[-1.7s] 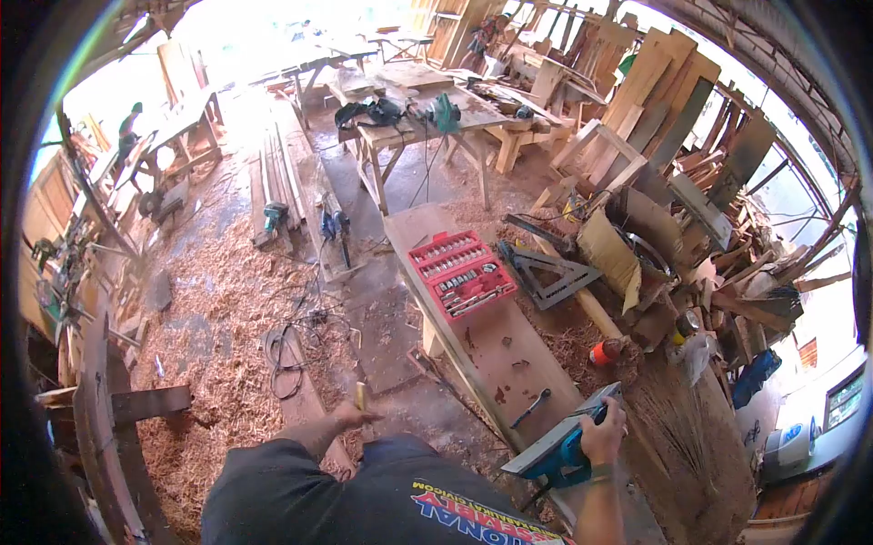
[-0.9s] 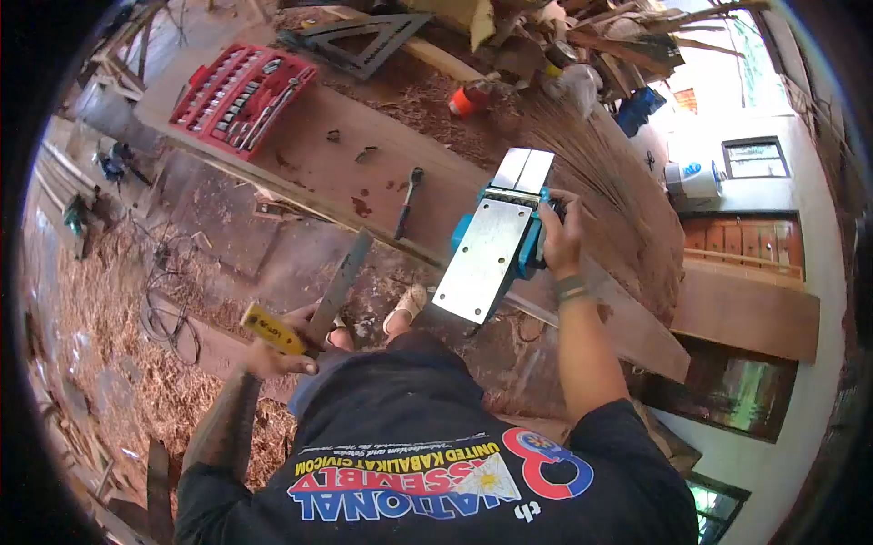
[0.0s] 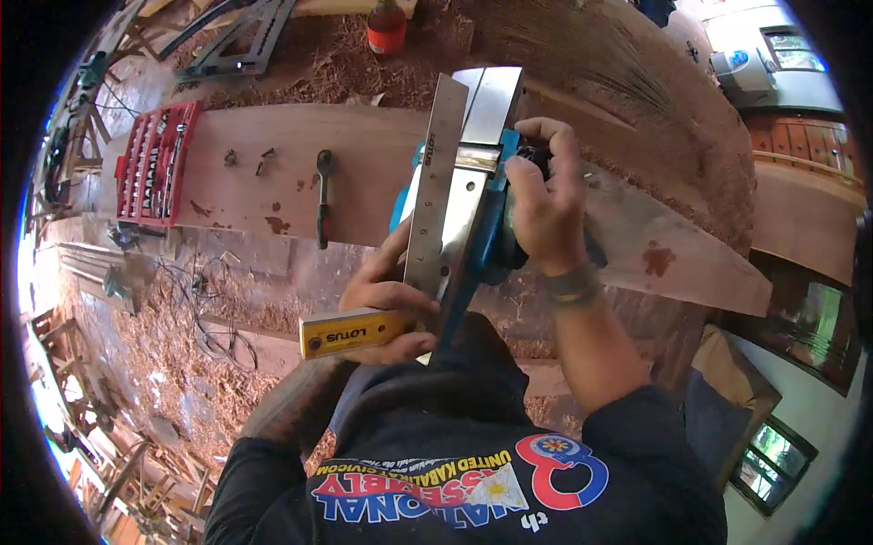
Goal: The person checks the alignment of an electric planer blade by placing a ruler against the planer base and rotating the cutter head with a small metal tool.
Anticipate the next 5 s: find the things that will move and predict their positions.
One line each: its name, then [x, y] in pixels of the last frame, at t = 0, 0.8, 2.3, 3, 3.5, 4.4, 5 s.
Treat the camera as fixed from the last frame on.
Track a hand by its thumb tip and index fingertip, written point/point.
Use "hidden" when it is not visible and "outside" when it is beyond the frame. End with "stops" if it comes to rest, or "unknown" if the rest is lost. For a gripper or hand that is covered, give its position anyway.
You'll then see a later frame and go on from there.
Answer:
teal electric planer: [471, 198] [470, 191] [446, 207] [449, 212] [461, 196] [458, 173] [470, 172]
try square ruler with yellow handle: [420, 272] [437, 272] [197, 330] [221, 360] [395, 281] [372, 223] [435, 255]
left hand: [432, 343]/[437, 307] [442, 343]/[444, 309] [195, 395]/[243, 350] [223, 388]/[277, 332] [388, 352]/[382, 316] [347, 312]/[356, 268] [416, 344]/[421, 304]
right hand: [520, 163]/[522, 134] [515, 171]/[518, 137] [524, 170]/[519, 132] [517, 141]/[520, 126] [519, 151]/[517, 134] [512, 159]/[518, 131] [511, 160]/[519, 131]

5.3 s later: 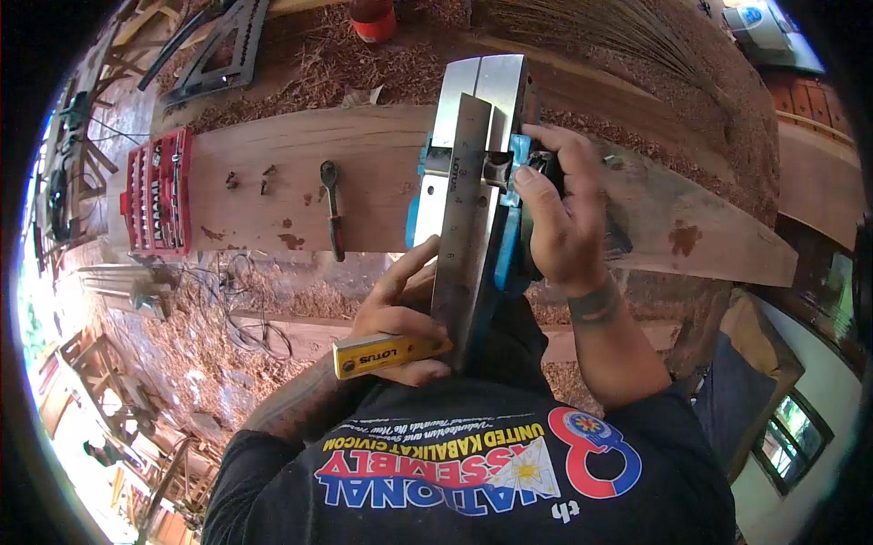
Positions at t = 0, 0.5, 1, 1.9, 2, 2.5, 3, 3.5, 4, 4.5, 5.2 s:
left hand: [446, 379]/[443, 333] [447, 357]/[445, 327] stops

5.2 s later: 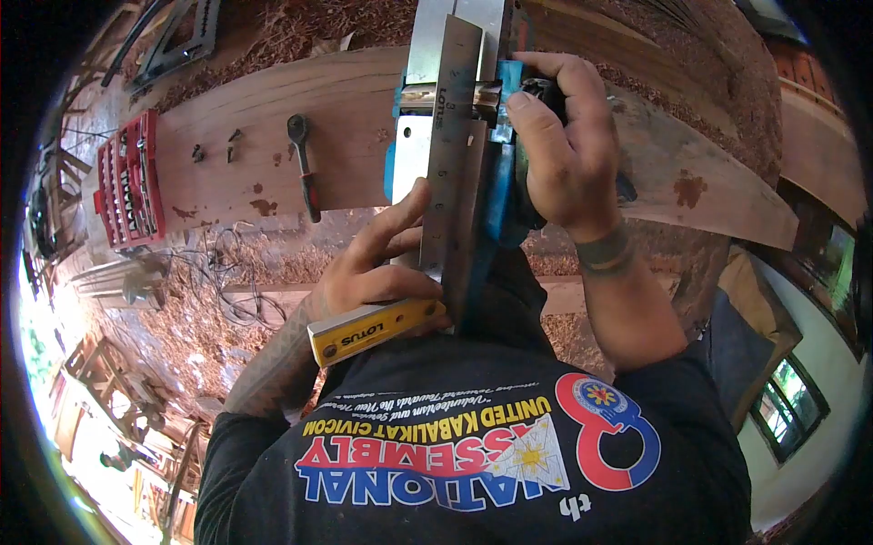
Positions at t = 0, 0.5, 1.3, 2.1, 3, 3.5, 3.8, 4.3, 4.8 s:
teal electric planer: [457, 136] [457, 135] [457, 135] [459, 135] [458, 160] [465, 156] [455, 164] [450, 181] [447, 176]
try square ruler with yellow handle: [439, 236] [439, 235] [440, 233] [439, 233] [366, 123] [377, 116] [369, 124] [362, 144] [368, 135]
small dark metal tool: [626, 187] [626, 187] [626, 187] [626, 187] [626, 187] [624, 162] [626, 4] [290, 66] [317, 61]
left hand: [442, 320]/[435, 291] [439, 319]/[434, 291] [438, 315]/[436, 285] [436, 308]/[432, 280] [434, 174]/[402, 151] [448, 177]/[414, 149] [444, 178]/[411, 152] [453, 204]/[413, 178] [453, 199]/[417, 173]
right hand: [517, 99]/[524, 67] [515, 95]/[523, 67] [519, 92]/[524, 68] [521, 92]/[526, 68] [610, 63]/[605, 48] [614, 152]/[625, 137] outside [319, 86]/[328, 52] [359, 74]/[371, 36]

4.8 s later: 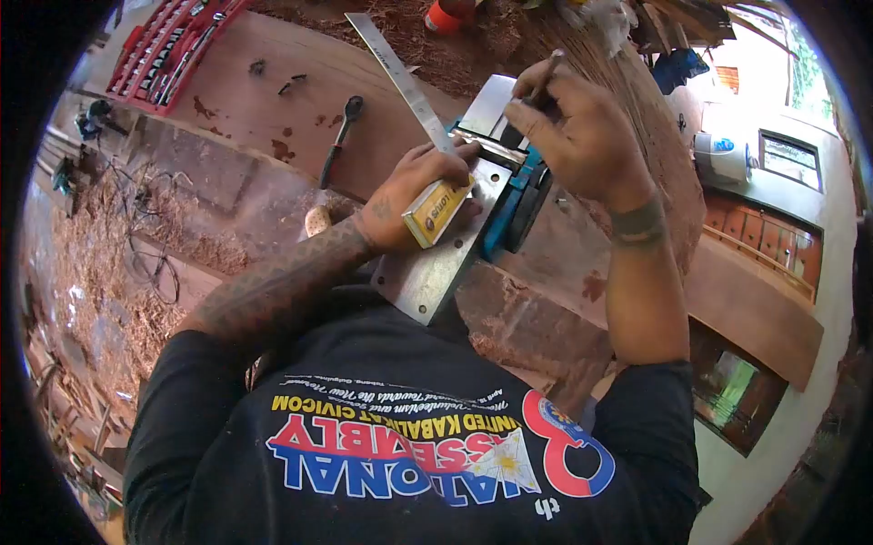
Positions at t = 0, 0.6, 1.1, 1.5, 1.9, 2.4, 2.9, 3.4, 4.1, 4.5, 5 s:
teal electric planer: [477, 193] [480, 194] [479, 195] [479, 194] [480, 193] [488, 185] [485, 180] [488, 178] stops
try square ruler with yellow handle: [442, 142] [441, 142] [441, 143] [441, 142] [441, 142] [416, 160] [420, 221] [440, 223] [455, 226] stops
small dark metal tool: [533, 98] [562, 98] [538, 112] [540, 115] [548, 120] [579, 152] stops
left hand: [469, 212]/[463, 182] [470, 207]/[463, 177] [471, 206]/[462, 177] [471, 206]/[463, 178] [470, 206]/[463, 177] [445, 232]/[427, 197] [400, 286]/[407, 250] [422, 302]/[446, 251] [423, 316]/[462, 248] [417, 321]/[456, 255] [422, 281]/[456, 258]
right hand: [515, 111]/[525, 98] [537, 104]/[547, 95] [520, 125]/[531, 114] [521, 124]/[533, 114] [526, 129]/[536, 115] [560, 156]/[563, 154] [534, 175]/[548, 167] [539, 173]/[552, 163] stops

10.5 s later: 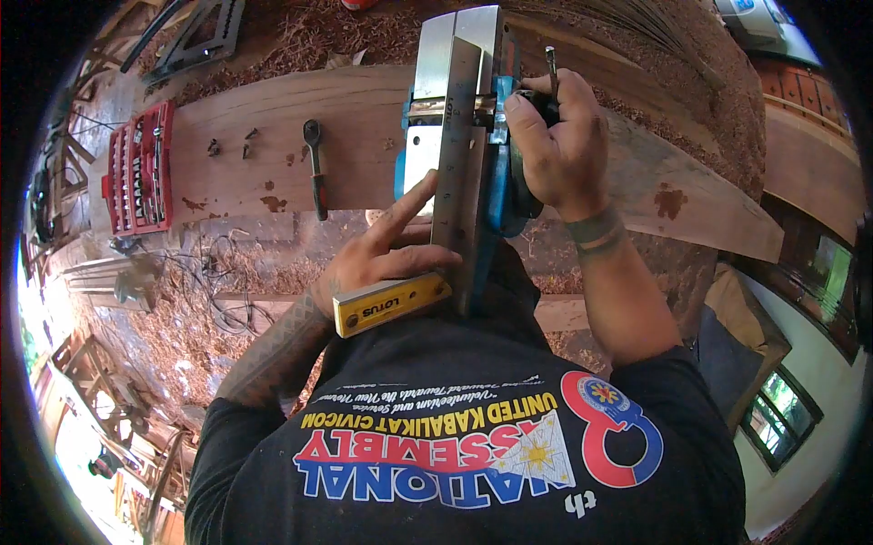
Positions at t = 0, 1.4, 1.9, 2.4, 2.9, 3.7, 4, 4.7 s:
try square ruler with yellow handle: [446, 223] [446, 223] [445, 224] [445, 224] [445, 222] [446, 222] [447, 221] [355, 191]
left hand: [431, 285]/[451, 256] [429, 284]/[454, 257] [429, 285]/[455, 241] [432, 290]/[449, 254] [431, 285]/[452, 254] [430, 283]/[451, 254] [428, 283]/[449, 258] [385, 242]/[380, 222]

